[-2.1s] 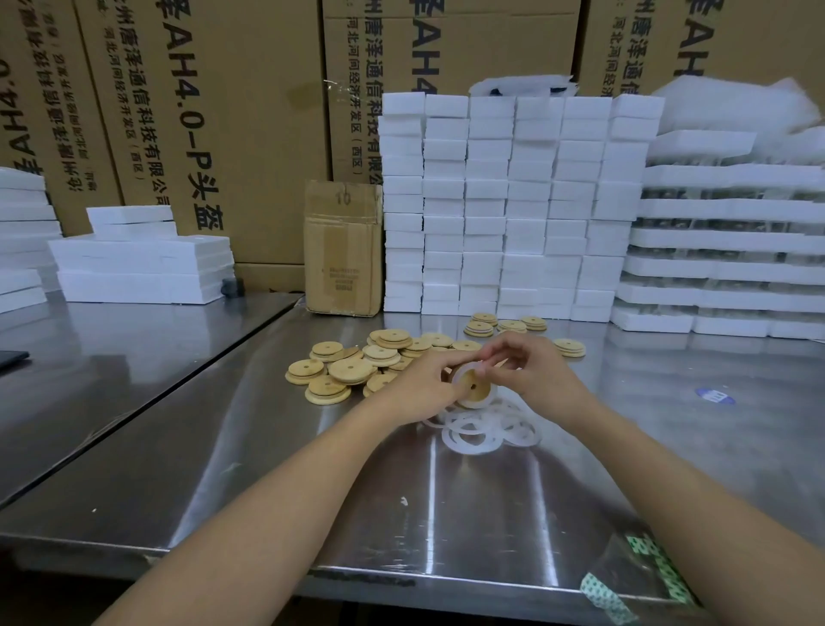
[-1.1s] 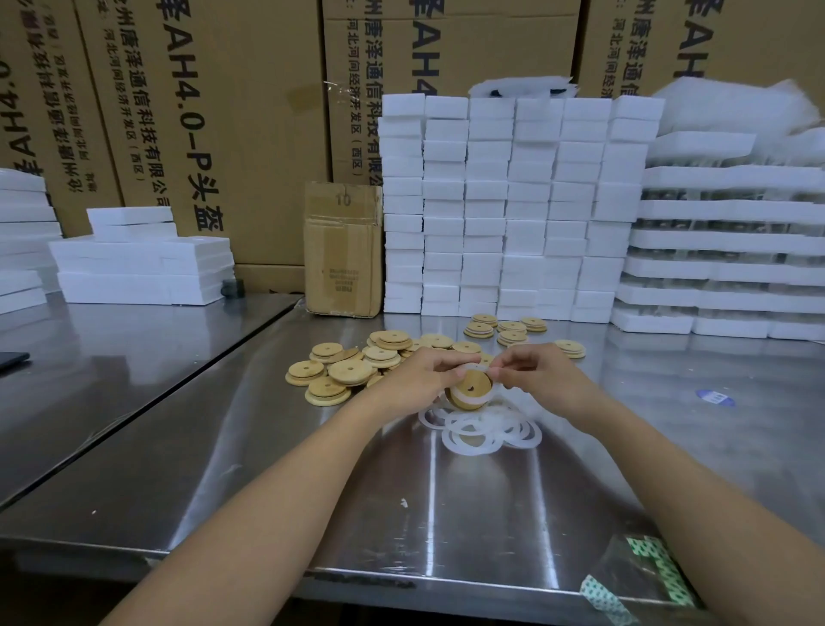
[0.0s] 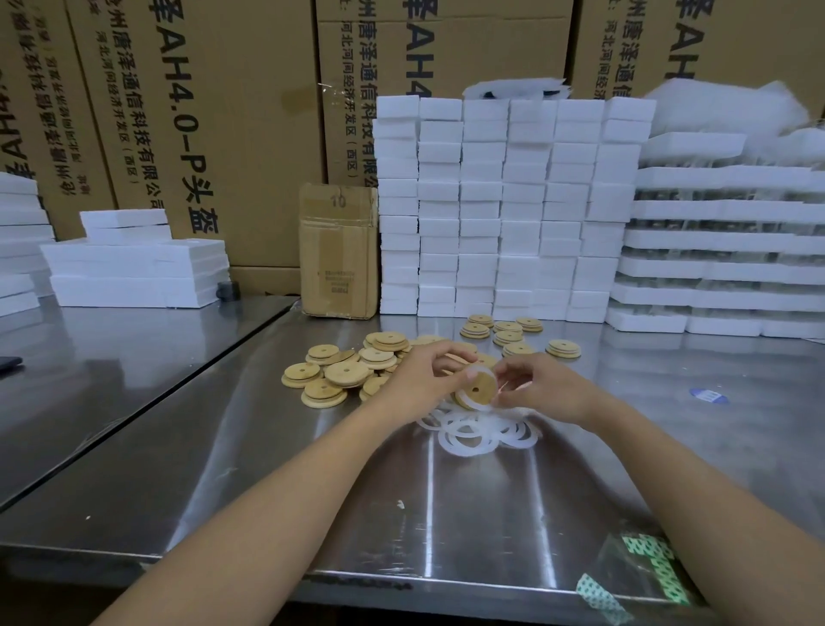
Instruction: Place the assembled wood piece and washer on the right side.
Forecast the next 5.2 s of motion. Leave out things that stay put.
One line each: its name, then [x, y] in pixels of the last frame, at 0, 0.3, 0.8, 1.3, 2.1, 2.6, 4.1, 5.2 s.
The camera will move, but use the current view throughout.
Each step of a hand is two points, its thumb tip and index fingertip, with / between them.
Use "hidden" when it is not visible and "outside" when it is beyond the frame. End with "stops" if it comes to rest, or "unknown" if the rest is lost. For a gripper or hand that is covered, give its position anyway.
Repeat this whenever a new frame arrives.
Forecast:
round wooden lid with hole: [478, 387] [476, 388] [476, 387] [474, 387] [474, 386] [472, 362] [486, 383] [495, 369]
white silicone washer ring: [477, 387] [476, 388] [476, 387] [474, 386] [474, 386] [472, 363] [486, 386] [494, 373]
left hand: [475, 371]/[474, 360] [473, 375]/[467, 365] [464, 376]/[460, 375] [456, 383]/[452, 386] [457, 392]/[452, 400] [464, 398]/[460, 404] [481, 402]/[465, 415] [470, 367]/[469, 373]
right hand: [492, 403]/[488, 390] [477, 379]/[474, 375] [479, 381]/[474, 377] [477, 379]/[471, 373] [479, 376]/[476, 373] [480, 360]/[480, 351] [469, 374]/[470, 391] [481, 351]/[473, 359]

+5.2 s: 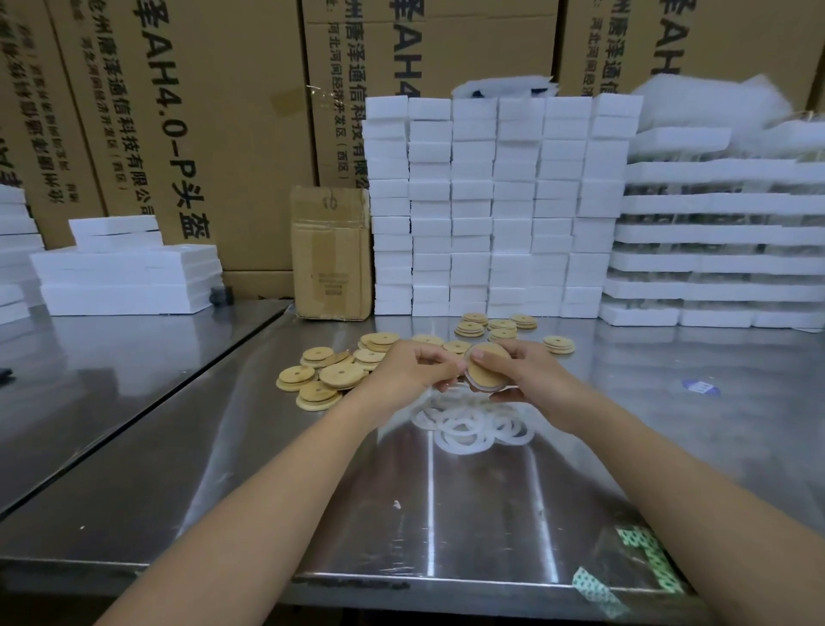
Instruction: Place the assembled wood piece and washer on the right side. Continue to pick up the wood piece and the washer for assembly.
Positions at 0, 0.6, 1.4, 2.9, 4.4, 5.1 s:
round wooden lid with hole: [489, 367] [485, 357] [548, 385] [543, 361] [543, 361] hidden
white silicone washer ring: [487, 370] [484, 360] [548, 387] [543, 362] [543, 362] hidden
round wooden lid with hole: hidden hidden [445, 365] [443, 365] [420, 382] [459, 385]
white silicone washer ring: hidden hidden hidden [474, 401] [466, 392] [465, 386]
left hand: [464, 366]/[463, 372] [467, 368]/[461, 359] [407, 352]/[421, 356] [426, 382]/[430, 381] [420, 364]/[434, 356] [475, 374]/[477, 358]
right hand: [474, 349]/[467, 358] [487, 327]/[467, 354] [553, 371]/[560, 370] [476, 392]/[472, 390] [468, 379]/[461, 378] [470, 366]/[473, 370]

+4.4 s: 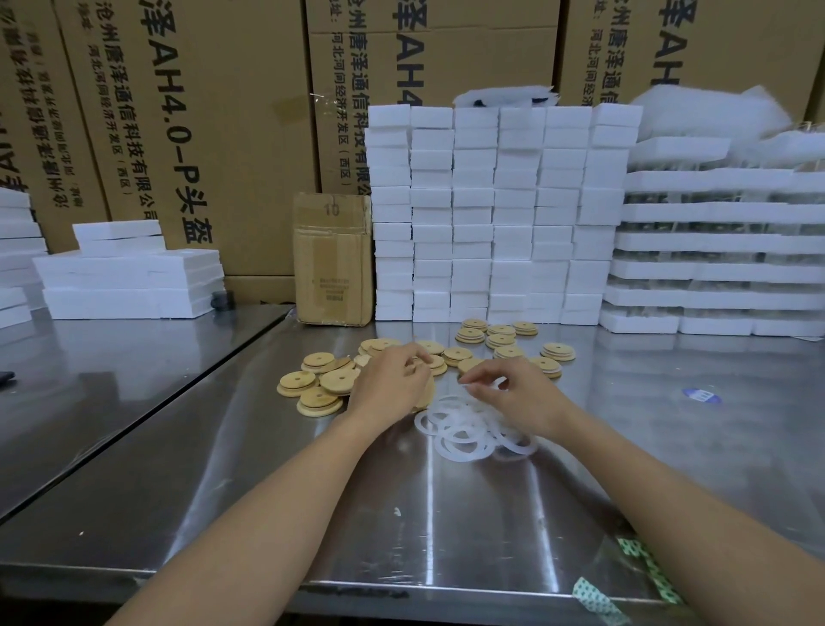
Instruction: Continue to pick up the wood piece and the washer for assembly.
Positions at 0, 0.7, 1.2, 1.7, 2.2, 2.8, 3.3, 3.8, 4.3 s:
round wooden lid with hole: [420, 388] [459, 392] stops
left hand: [421, 370]/[435, 363] [475, 381]/[478, 365] [470, 372]/[479, 358] [464, 370]/[470, 363] [462, 370]/[463, 364] [462, 378]/[465, 370] [460, 382]/[452, 384] [456, 403]/[446, 403] [454, 404]/[440, 405]
right hand: [469, 386]/[462, 384] [471, 373]/[474, 377] [469, 365]/[472, 371] [473, 367]/[479, 373] [483, 373]/[487, 382] [476, 386]/[474, 381] [475, 386]/[474, 383] [471, 384]/[469, 384] [479, 391]/[490, 393]

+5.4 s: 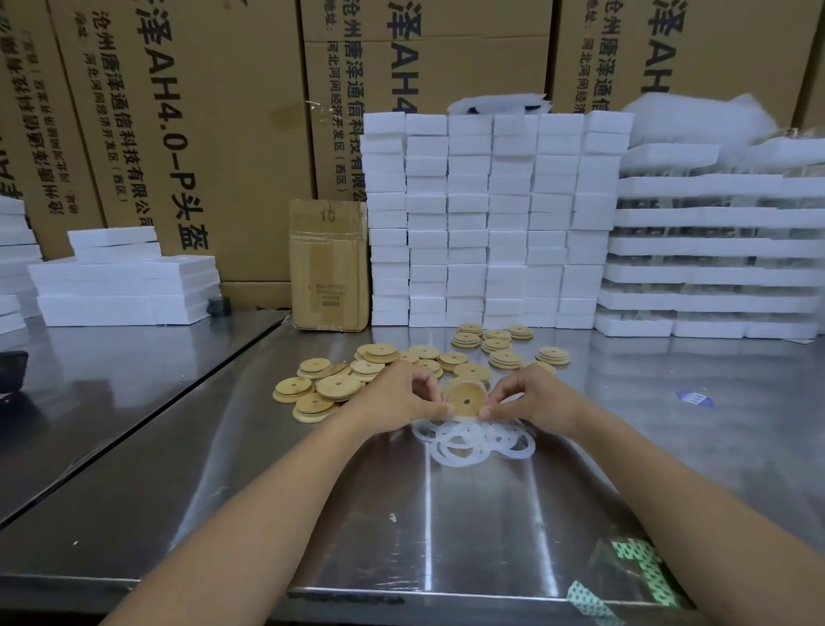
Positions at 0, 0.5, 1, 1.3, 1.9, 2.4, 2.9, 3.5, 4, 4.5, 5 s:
round wooden lid with hole: [465, 399] [446, 390] [446, 388] [447, 388] [450, 377] [448, 373] [445, 387] [447, 393] [448, 392] [448, 398] [453, 399]
white silicone washer ring: [465, 400] [449, 393] [448, 390] [449, 391] [451, 379] [450, 375] [448, 388] [449, 394] [449, 394] [449, 399] [454, 400]
left hand: [454, 412]/[436, 408] [468, 384]/[465, 381] [462, 381]/[458, 378] [463, 386]/[462, 384] [465, 375]/[461, 365] [459, 366]/[457, 360] [455, 377]/[463, 362] [458, 382]/[467, 372] [455, 381]/[460, 373] stops
right hand: [480, 415]/[491, 417] [466, 378]/[468, 381] [470, 380]/[470, 386] [468, 390]/[472, 392] [466, 386]/[473, 398] [473, 378]/[473, 389] [464, 394]/[472, 402] [463, 395]/[472, 407] [461, 400]/[473, 402] [465, 396]/[478, 404] [477, 398]/[480, 404]

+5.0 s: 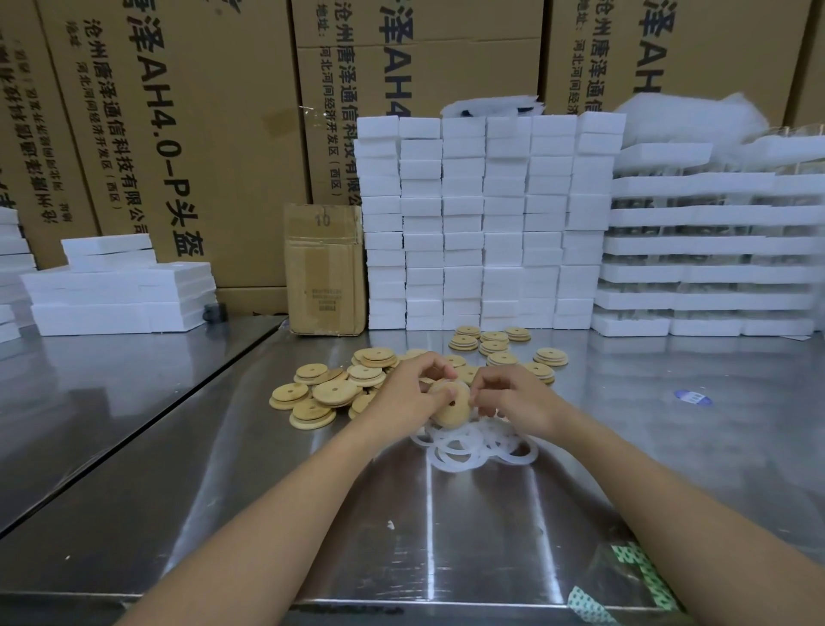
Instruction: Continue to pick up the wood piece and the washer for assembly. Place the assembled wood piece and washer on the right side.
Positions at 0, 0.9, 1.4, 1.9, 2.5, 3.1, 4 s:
round wooden lid with hole: [450, 403] [481, 379] [537, 397] [503, 375] [503, 375] [503, 375] hidden
white silicone washer ring: [451, 404] [481, 381] [537, 398] [503, 376] [503, 376] [503, 376] hidden
white silicone washer ring: hidden hidden hidden hidden hidden [472, 415] [478, 399]
left hand: [455, 388]/[456, 378] [469, 392]/[465, 360] [448, 383]/[456, 378] [442, 405]/[441, 379] [437, 406]/[438, 411] [387, 398]/[396, 402] [395, 400]/[384, 386]
right hand: [475, 401]/[477, 408] [485, 362]/[485, 355] [548, 378]/[552, 386] [514, 390]/[520, 380] [471, 414]/[472, 416] [481, 413]/[476, 406] [487, 386]/[486, 394]

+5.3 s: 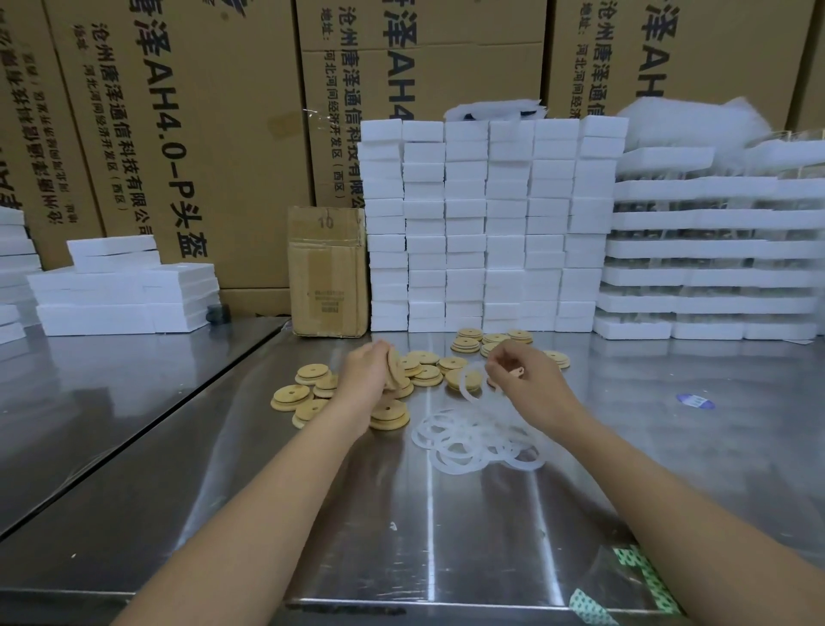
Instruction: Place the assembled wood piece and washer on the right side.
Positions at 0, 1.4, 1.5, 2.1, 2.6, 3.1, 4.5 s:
round wooden lid with hole: [394, 369] [456, 402] [456, 402] [454, 403] [453, 404] [457, 403] [460, 402]
white silicone washer ring: [480, 382] [457, 400] stops
left hand: [383, 345]/[394, 354] [459, 387]/[482, 377] [459, 387]/[479, 372] [459, 386]/[463, 384] [456, 384]/[450, 385] [452, 389]/[447, 389] [451, 389]/[438, 392]
right hand: [489, 364]/[489, 373] [463, 396]/[466, 390] [465, 393]/[469, 390] [468, 391]/[471, 393] [464, 387]/[472, 392] [466, 387]/[474, 394] [477, 395]/[480, 394]

